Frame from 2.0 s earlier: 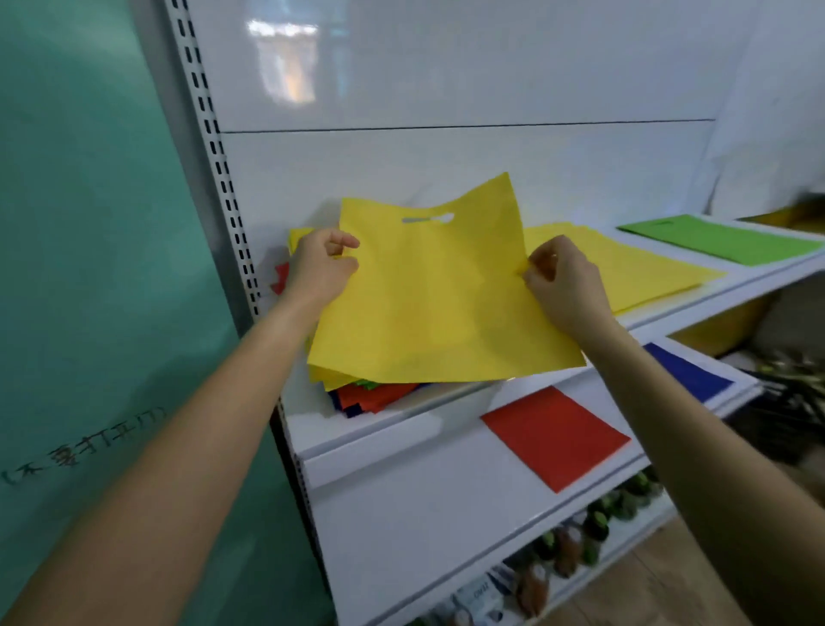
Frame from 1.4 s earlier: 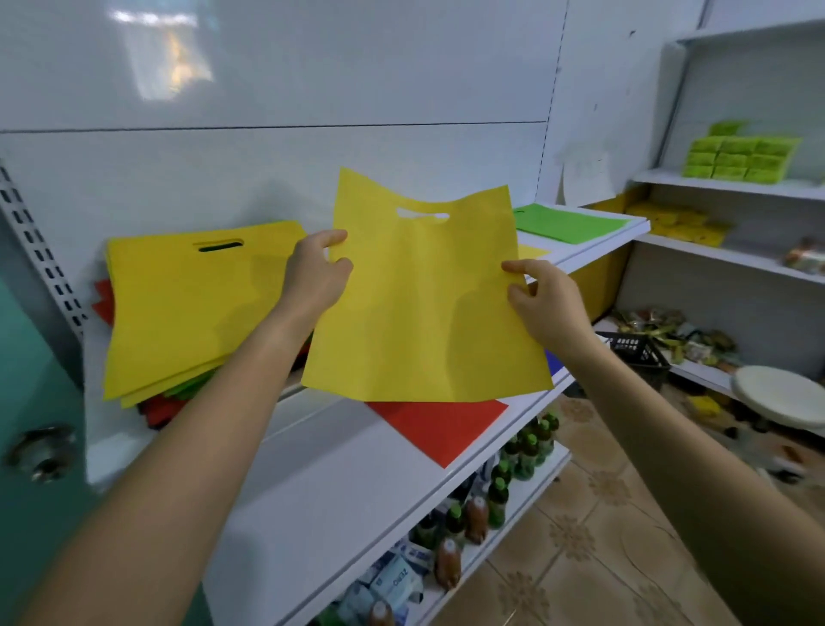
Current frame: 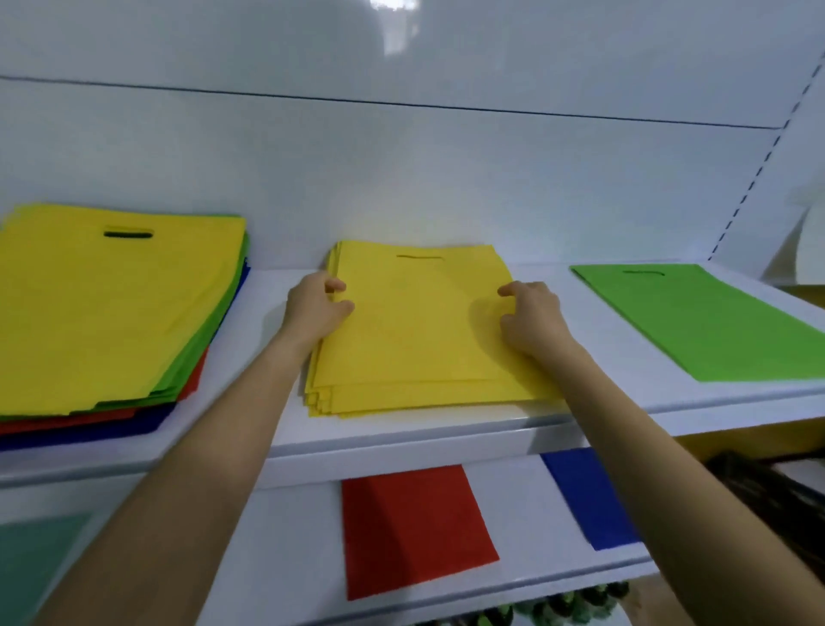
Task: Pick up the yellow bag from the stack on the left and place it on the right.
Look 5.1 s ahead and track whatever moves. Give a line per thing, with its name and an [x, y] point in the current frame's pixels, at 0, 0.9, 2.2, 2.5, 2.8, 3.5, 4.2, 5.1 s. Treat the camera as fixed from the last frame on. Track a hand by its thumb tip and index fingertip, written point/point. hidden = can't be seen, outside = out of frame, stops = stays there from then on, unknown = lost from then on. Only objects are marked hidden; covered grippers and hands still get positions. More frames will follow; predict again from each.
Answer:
yellow bag with cut-out handle: [103, 303] [103, 303] [126, 311] [141, 312] [123, 303] [45, 298] [386, 450] [440, 303]
left hand: [352, 299]/[341, 284] outside outside outside outside outside [224, 343]/[259, 277] [344, 280]/[345, 259]
right hand: [514, 313]/[503, 287] [197, 345]/[173, 307] [100, 304]/[153, 279] [109, 320]/[179, 289] [108, 312]/[183, 291] [55, 319]/[125, 278] [547, 611]/[578, 502] [544, 307]/[541, 278]

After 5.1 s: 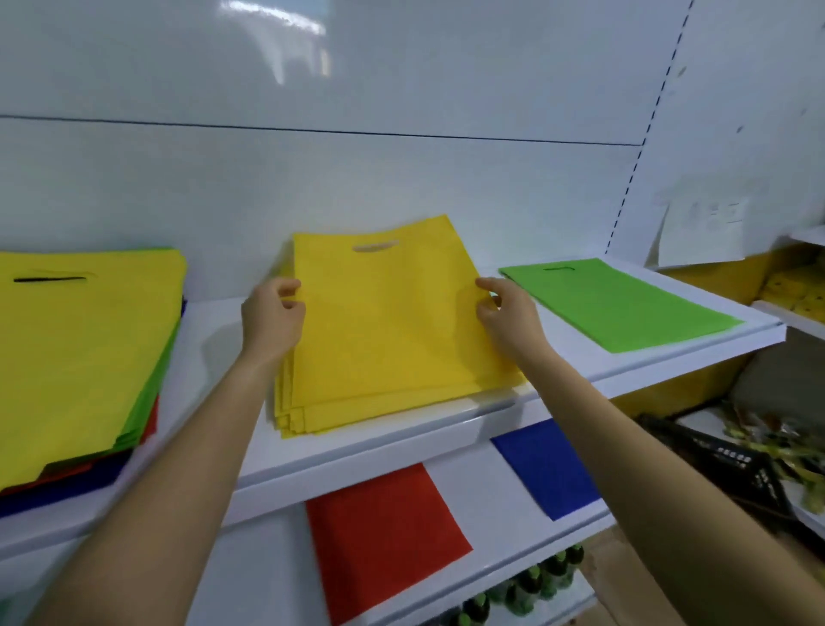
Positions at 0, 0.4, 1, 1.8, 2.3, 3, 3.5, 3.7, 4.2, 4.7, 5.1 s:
yellow bag with cut-out handle: [391, 314] [382, 326] stops
yellow bag with cut-out handle: [64, 355] [64, 355] [64, 355] [64, 355] [23, 367] [73, 379] [22, 408] outside outside outside [504, 449]
left hand: [296, 302]/[294, 282] [301, 324]/[299, 318] [316, 344]/[304, 326] outside outside outside outside outside outside outside/[349, 550] [384, 404]/[396, 354]
right hand: [484, 306]/[477, 281] [471, 327]/[455, 314] [451, 313]/[445, 302] [21, 391]/[24, 365] [44, 364]/[120, 330] [64, 367]/[129, 300] outside outside outside outside [636, 559]/[631, 491]

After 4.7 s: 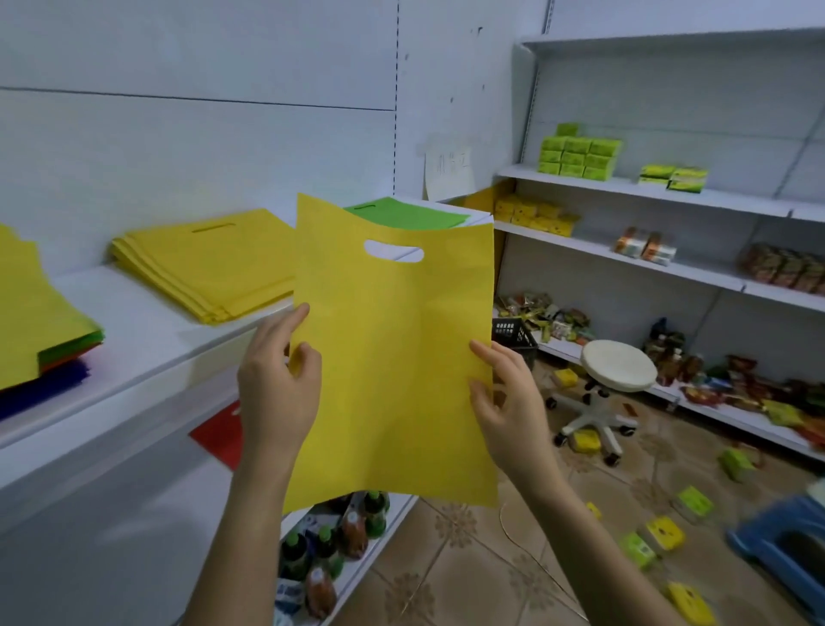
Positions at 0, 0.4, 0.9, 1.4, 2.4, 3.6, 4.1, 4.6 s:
yellow bag with cut-out handle: [393, 361] [362, 281] [280, 252] [251, 261] [241, 260] stops
yellow bag with cut-out handle: [32, 310] [32, 310] [32, 310] [32, 310] [32, 310] [32, 310] outside outside
left hand: [303, 337]/[304, 301] [288, 263]/[285, 234] [196, 250]/[185, 222] [177, 267]/[166, 262] [138, 272]/[138, 253] outside outside outside
right hand: [471, 375]/[465, 337] [430, 293]/[421, 266] [350, 230]/[336, 212] [316, 247]/[303, 237] [274, 218]/[262, 211] outside outside/[5, 316] outside

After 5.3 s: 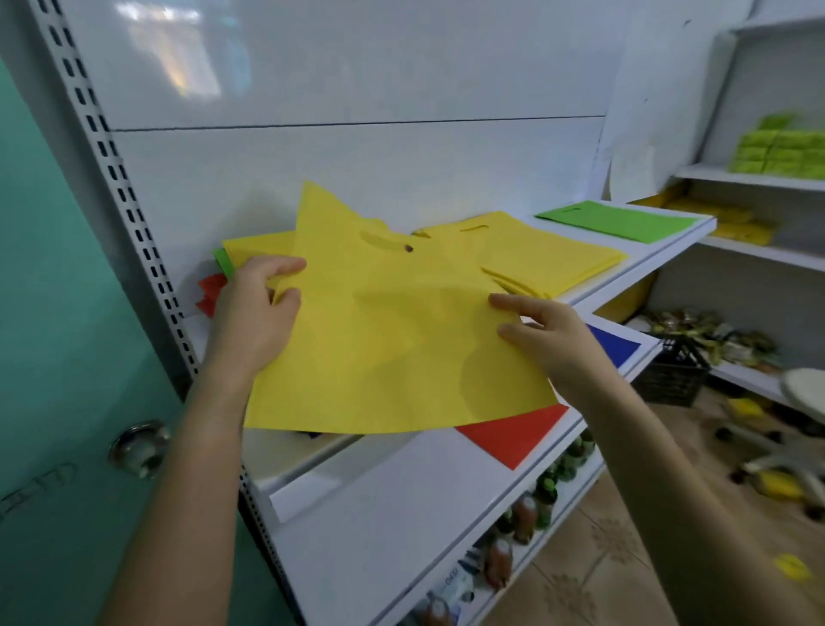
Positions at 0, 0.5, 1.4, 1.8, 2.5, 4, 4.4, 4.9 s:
yellow bag with cut-out handle: [393, 329] [536, 331] [595, 271] [556, 263] [514, 257] [526, 250] stops
yellow bag with cut-out handle: [258, 248] [258, 248] [258, 248] [258, 248] [258, 248] [258, 248] [258, 248] [356, 306]
left hand: [293, 282]/[301, 252] [466, 293]/[472, 264] [557, 245]/[556, 226] [534, 245]/[526, 228] [496, 244]/[480, 236] [363, 401]/[338, 373] [277, 303]/[264, 284] [302, 288]/[272, 286]
right hand: [498, 321]/[484, 292] [656, 338]/[649, 317] [676, 265]/[676, 244] [624, 240]/[613, 224] [568, 233]/[558, 223] [476, 316]/[452, 297] [385, 245]/[372, 229] [421, 276]/[432, 273]

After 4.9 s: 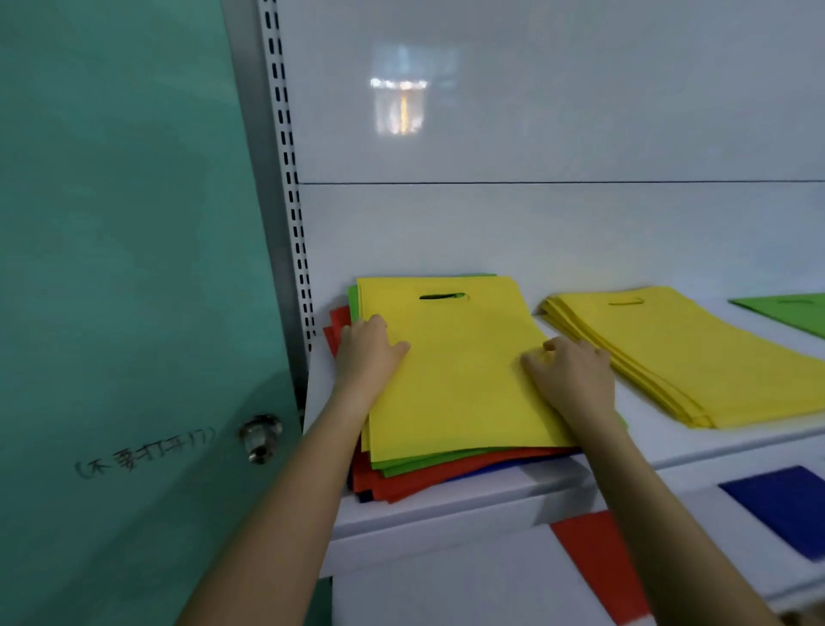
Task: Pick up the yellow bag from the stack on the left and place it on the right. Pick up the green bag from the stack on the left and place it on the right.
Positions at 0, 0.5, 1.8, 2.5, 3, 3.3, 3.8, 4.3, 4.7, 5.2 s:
yellow bag with cut-out handle: [458, 365] [465, 367] outside outside outside outside [701, 352] [695, 367] stops
left hand: [406, 338]/[381, 329] [405, 339]/[380, 332] [709, 470]/[750, 410] outside outside [791, 377]/[791, 340] [631, 351]/[612, 317] [676, 319]/[652, 313] [787, 395]/[741, 376] outside
right hand: [532, 353]/[549, 351] [539, 356]/[550, 330] outside outside outside outside [770, 339]/[744, 321] [797, 323]/[782, 305] outside/[800, 405] outside

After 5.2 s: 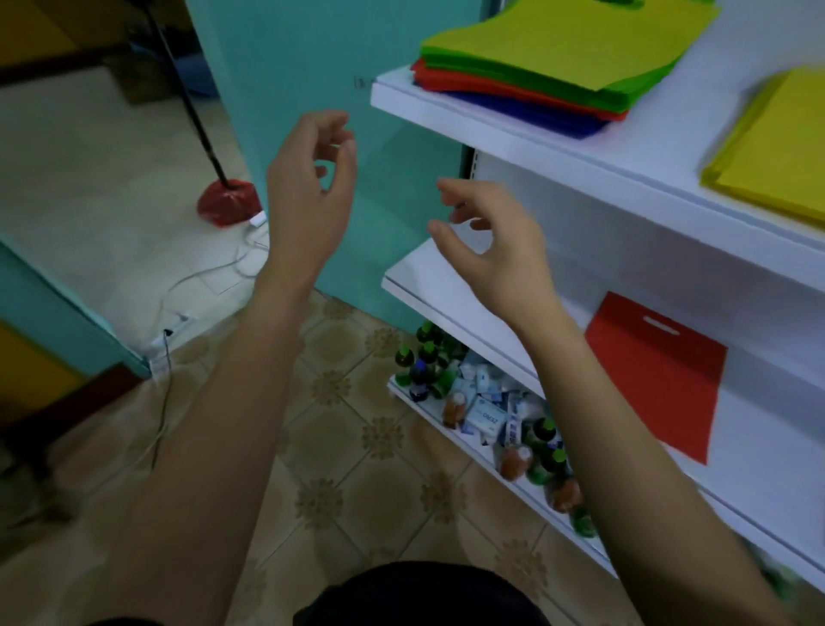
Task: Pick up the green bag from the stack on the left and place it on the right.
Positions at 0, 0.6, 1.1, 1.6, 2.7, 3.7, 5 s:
yellow bag with cut-out handle: [580, 39] [580, 39] [580, 39] [580, 39] [584, 53] [592, 219] outside
left hand: [344, 140]/[344, 118] [167, 120]/[178, 109] outside outside [518, 24]/[520, 11] [516, 123]/[556, 95] outside
right hand: [435, 221]/[438, 185] [233, 185]/[240, 158] [289, 24]/[299, 1] outside [614, 58]/[646, 27] [513, 330]/[550, 309] outside

